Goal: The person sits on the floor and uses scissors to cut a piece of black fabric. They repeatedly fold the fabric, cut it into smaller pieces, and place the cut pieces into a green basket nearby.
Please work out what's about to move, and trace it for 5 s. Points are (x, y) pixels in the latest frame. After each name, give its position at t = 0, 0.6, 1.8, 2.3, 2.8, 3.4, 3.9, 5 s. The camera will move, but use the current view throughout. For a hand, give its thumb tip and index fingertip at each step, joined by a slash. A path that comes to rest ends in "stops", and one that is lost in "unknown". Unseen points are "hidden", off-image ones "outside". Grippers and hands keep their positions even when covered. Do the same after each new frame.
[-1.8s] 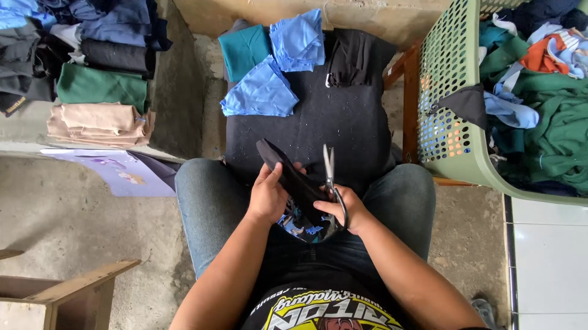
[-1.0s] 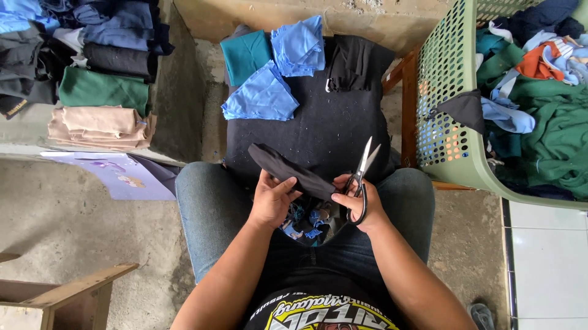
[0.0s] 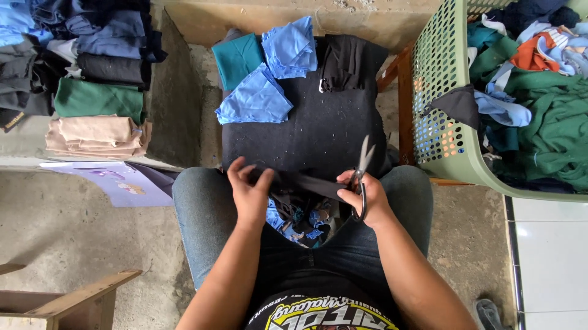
small black fabric piece: (300, 182) (312, 193) (314, 182) (310, 181) (315, 184) (314, 182) (314, 185) (310, 187)
left hand: (270, 173)/(241, 161) (320, 210)/(319, 208) (310, 196)/(306, 194) (300, 187)/(296, 186) (317, 200)/(311, 184) (309, 193)/(304, 190) (302, 186)/(297, 184) (283, 175)/(292, 178)
right hand: (336, 195)/(340, 180) (326, 199)/(329, 181) (326, 184)/(336, 181) (321, 196)/(329, 189) (325, 192)/(330, 183) (322, 193)/(330, 182) (330, 188)/(339, 181) (330, 191)/(337, 179)

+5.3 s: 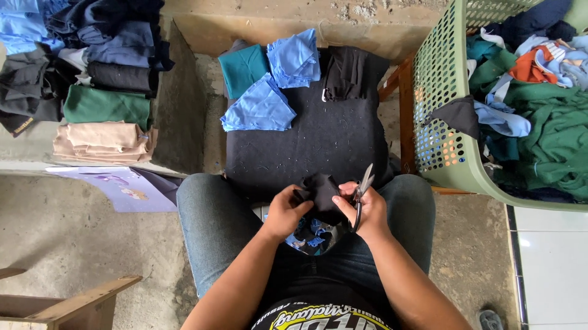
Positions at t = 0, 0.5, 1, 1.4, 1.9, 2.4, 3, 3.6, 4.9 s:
black-handled scissors: (359, 193) (373, 183) (372, 186) (364, 186) (371, 185) (366, 189) (364, 169) (371, 164) (353, 177)
left hand: (315, 203)/(311, 200) (308, 199)/(303, 195) (312, 212)/(305, 183) (314, 208)/(305, 184) (309, 204)/(296, 172) (306, 201)/(298, 178) (313, 205)/(302, 191) (312, 210)/(294, 213) (295, 210)/(306, 176)
right hand: (333, 199)/(341, 189) (343, 193)/(354, 181) (343, 194)/(348, 184) (339, 197)/(347, 187) (345, 195)/(349, 187) (340, 200)/(347, 186) (337, 186)/(343, 177) (343, 177)/(349, 171) (330, 194)/(338, 188)

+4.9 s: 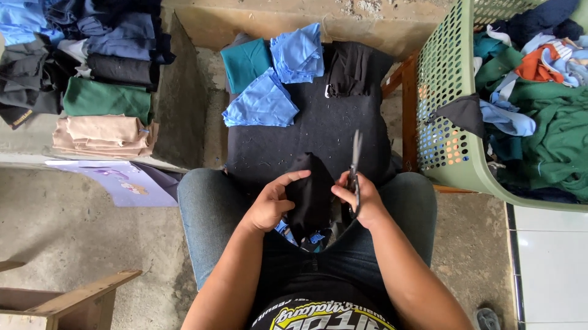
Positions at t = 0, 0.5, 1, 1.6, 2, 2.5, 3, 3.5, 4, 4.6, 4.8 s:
black-handled scissors: (354, 172) (356, 153) (346, 144) stops
small black fabric piece: (311, 193) (289, 171) (268, 167) (284, 176) (301, 191) (310, 191) (312, 182) (313, 173) (320, 184) stops
left hand: (295, 204)/(306, 171) (273, 177)/(272, 164) (255, 172)/(248, 157) (264, 181)/(269, 158) (289, 198)/(294, 171) (289, 196)/(287, 166) (289, 190)/(276, 159) (284, 184)/(271, 152) (281, 183)/(299, 179) (278, 181)/(296, 181) (277, 180)/(293, 182)
right hand: (330, 189)/(338, 183) (351, 172)/(363, 166) (349, 163)/(362, 150) (305, 210)/(305, 195) (314, 192)/(311, 184) (328, 189)/(328, 169) (333, 183)/(332, 173) (332, 180)/(334, 188) (349, 177)/(340, 168) (351, 176)/(343, 168) (352, 180)/(345, 176)

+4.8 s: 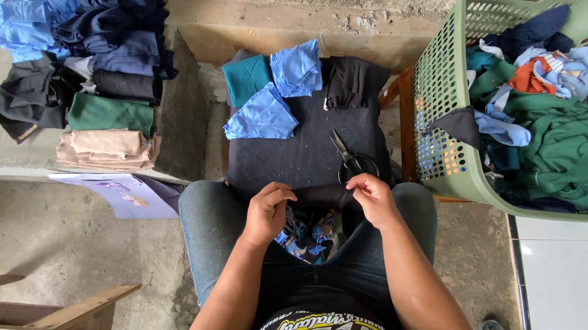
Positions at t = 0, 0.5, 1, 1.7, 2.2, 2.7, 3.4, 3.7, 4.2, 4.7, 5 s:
small black fabric piece: (322, 197) (319, 197) (309, 211) (308, 206) (306, 206) (309, 200) (315, 206) (319, 210) (307, 189) (350, 78) (363, 80)
left hand: (280, 192)/(297, 195) (292, 201)/(301, 199) (319, 223)/(313, 200) (306, 204)/(304, 193) (300, 200)/(301, 191) (295, 205)/(296, 193) (285, 199)/(296, 201) (304, 222)/(308, 215) (288, 194)/(289, 188) (298, 205)/(293, 184) (301, 204)/(296, 184)
right hand: (354, 192)/(347, 188) (343, 194)/(346, 184) (319, 206)/(308, 192) (311, 211)/(312, 203) (314, 209)/(319, 168) (322, 208)/(319, 194) (335, 203)/(322, 192) (328, 208)/(319, 187) (326, 202)/(312, 196) (357, 95)/(358, 73) (359, 123)/(359, 109)

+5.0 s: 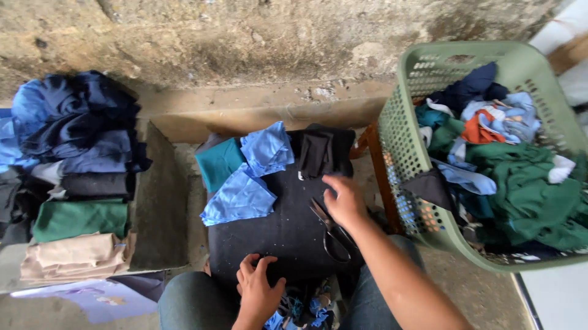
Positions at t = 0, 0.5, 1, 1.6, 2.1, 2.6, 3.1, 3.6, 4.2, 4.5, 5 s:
large black fabric piece: (430, 188) (430, 188) (430, 188) (430, 188) (421, 180) (372, 235) (330, 307) (341, 268) (301, 278) (289, 284) (288, 275)
left hand: (281, 284)/(274, 262) (278, 285)/(273, 244) (283, 272)/(263, 238) (271, 255)/(265, 240) (285, 268)/(264, 242) (304, 241)/(333, 249) outside/(339, 321) (295, 322)/(292, 312) (282, 293)/(282, 289) (271, 280)/(263, 286) (243, 272)/(251, 280)
right hand: (327, 193)/(325, 180) (330, 268)/(336, 234) (330, 257)/(339, 222) (398, 211)/(415, 183) (427, 195)/(427, 185) (338, 300)/(335, 284) (361, 262)/(326, 269) (372, 258)/(368, 228) (338, 283)/(341, 236) (321, 270)/(318, 261) (321, 266)/(326, 230)

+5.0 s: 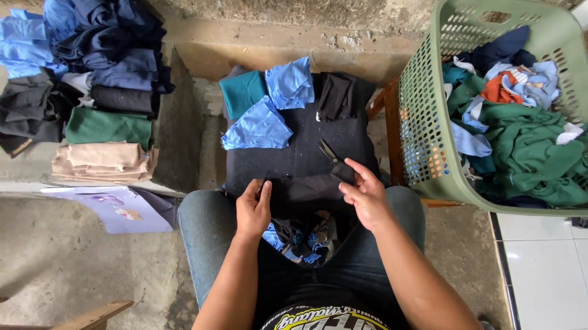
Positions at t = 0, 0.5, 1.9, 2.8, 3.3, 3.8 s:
large black fabric piece: (306, 193) (304, 162) (316, 191) (310, 139) (298, 167) (289, 169)
left hand: (267, 183)/(273, 192) (265, 150)/(258, 154) (304, 172)/(314, 173) (224, 130)/(224, 121) (225, 199)/(233, 191) (334, 223)/(325, 180)
right hand: (338, 186)/(345, 157) (342, 136)/(348, 124) (331, 183)/(332, 165) (387, 135)/(384, 130) (359, 188)/(354, 181) (339, 206)/(333, 203)

